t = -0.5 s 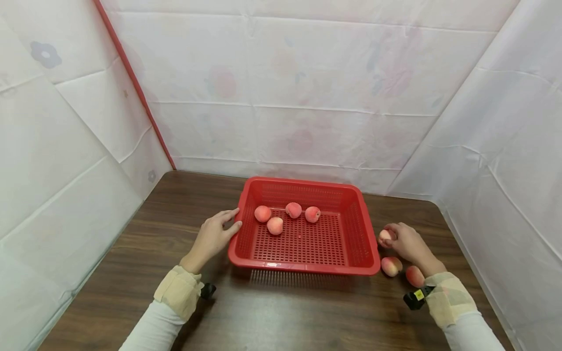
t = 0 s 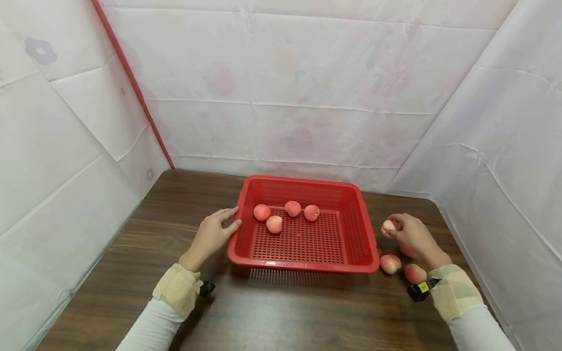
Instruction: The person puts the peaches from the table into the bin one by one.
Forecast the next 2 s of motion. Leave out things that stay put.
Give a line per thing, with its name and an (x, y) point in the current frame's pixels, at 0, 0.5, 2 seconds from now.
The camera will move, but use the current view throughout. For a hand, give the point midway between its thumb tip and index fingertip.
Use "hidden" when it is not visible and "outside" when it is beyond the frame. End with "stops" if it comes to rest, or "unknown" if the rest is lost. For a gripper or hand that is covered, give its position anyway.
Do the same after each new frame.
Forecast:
pale yellow-pink peach: (389, 228) (390, 214) (345, 193)
right hand: (382, 227) (385, 214) (339, 193)

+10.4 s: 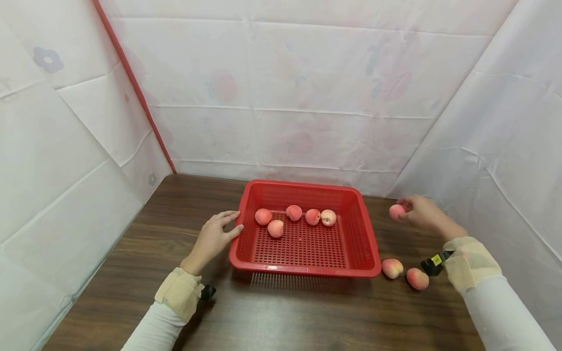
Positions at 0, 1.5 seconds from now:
pink peach: (398, 212) (347, 194)
right hand: (391, 213) (340, 194)

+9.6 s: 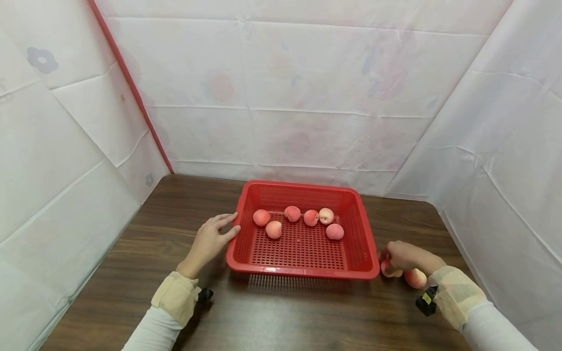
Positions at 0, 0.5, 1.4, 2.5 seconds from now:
pink and yellow peach: (391, 267) (390, 259) (391, 232) (372, 207)
right hand: (380, 270) (380, 261) (380, 233) (361, 208)

